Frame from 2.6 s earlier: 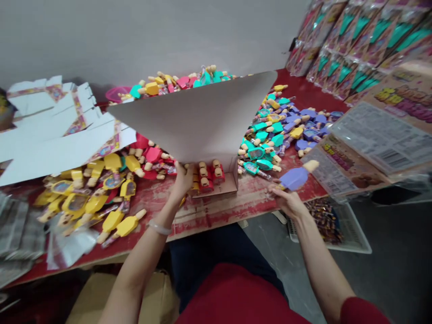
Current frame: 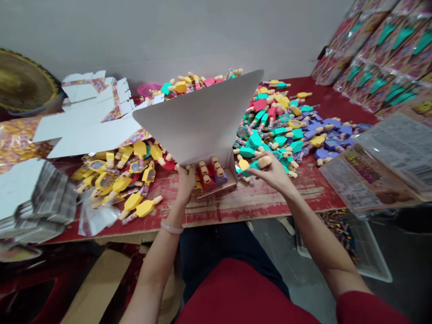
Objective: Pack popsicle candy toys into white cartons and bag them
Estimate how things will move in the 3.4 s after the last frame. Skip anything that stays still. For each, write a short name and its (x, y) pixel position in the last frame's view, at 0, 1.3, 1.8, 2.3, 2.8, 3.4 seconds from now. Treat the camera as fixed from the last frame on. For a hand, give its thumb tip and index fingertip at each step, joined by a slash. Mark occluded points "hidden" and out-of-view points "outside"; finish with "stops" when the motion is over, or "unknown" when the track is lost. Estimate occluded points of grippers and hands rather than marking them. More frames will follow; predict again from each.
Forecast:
green popsicle toy: hidden (252, 152) (252, 152) (252, 152) (256, 165) (231, 170)

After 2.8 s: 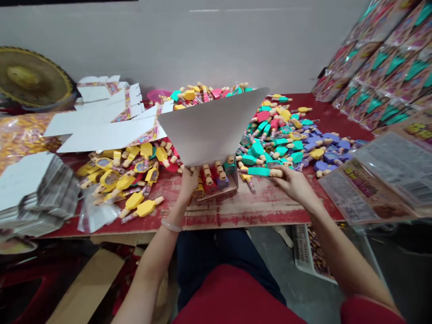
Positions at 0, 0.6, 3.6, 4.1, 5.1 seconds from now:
printed display carton: (209, 155) (212, 152) (219, 191) (217, 177) (216, 181)
green popsicle toy: (259, 171) (235, 174) hidden hidden hidden
right hand: (278, 177)/(276, 171) (252, 176)/(248, 176) (259, 205)/(256, 201) (252, 187)/(251, 186) (259, 174)/(255, 174)

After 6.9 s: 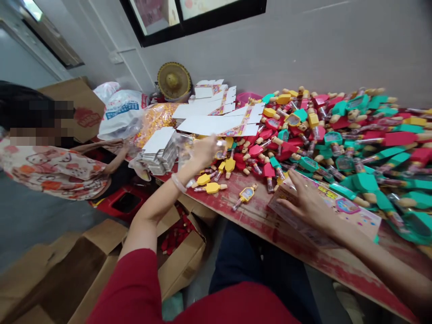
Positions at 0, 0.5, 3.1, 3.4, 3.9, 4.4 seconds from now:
printed display carton: (324, 209) (322, 200) (301, 258) (312, 249) (296, 210) (301, 203)
clear plastic bag: (196, 153) (284, 225) (309, 272) (326, 244) (297, 217) (296, 217)
left hand: (229, 143)/(225, 144) (269, 196)/(267, 198) (293, 194)/(289, 190) (304, 167)/(300, 176) (286, 245)/(282, 245) (265, 239)/(258, 255)
right hand: (289, 196)/(294, 169) (342, 234)/(330, 219) (366, 261)/(353, 265) outside (351, 264)/(338, 262) (321, 283)/(316, 280)

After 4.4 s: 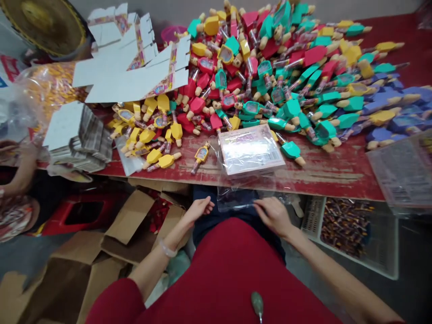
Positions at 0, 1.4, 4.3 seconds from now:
left hand: (225, 194)/(223, 208) (218, 192)/(217, 182) (201, 78)/(202, 65)

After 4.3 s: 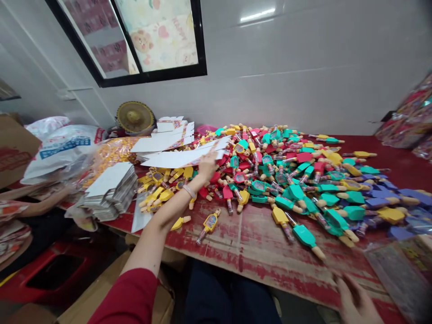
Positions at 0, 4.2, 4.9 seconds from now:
white carton blank: (186, 156) (253, 228) (252, 219)
left hand: (226, 162)/(228, 154) (223, 238)/(222, 194) (237, 215)/(220, 196)
right hand: (342, 271)/(341, 262) (310, 241)/(302, 204) (291, 218)/(303, 202)

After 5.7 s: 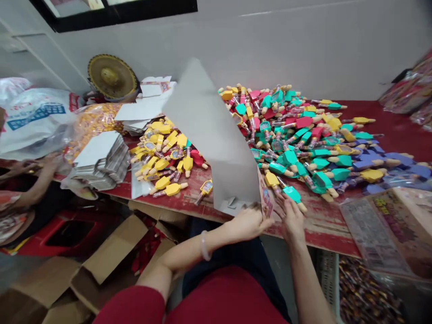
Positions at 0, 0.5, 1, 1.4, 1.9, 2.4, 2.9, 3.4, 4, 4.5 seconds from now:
white carton blank: (226, 153) (246, 140) (253, 149) stops
white cardboard insert: hidden hidden (91, 151) (93, 152) (185, 169) (189, 210) (188, 205) (180, 190) (184, 185) (204, 189)
few white cardboard inserts: hidden hidden hidden (85, 151) (133, 160) (185, 210) (184, 206) (171, 193) stops
left hand: (288, 229)/(281, 218) (262, 198)/(261, 186) (130, 157)/(121, 153) (120, 161)/(120, 163) (176, 168)/(178, 167) (191, 236)/(195, 233) (205, 221)/(205, 209) (202, 199)/(199, 199) (200, 188)/(198, 186) (196, 196)/(201, 196)
right hand: (294, 197)/(290, 192) (262, 197)/(267, 189) (284, 216)/(289, 210) (278, 212)/(282, 209) (266, 206)/(266, 202) (272, 211)/(272, 210) (264, 219)/(263, 216) (258, 216)/(256, 214) (260, 217)/(258, 215) (232, 194)/(238, 184)

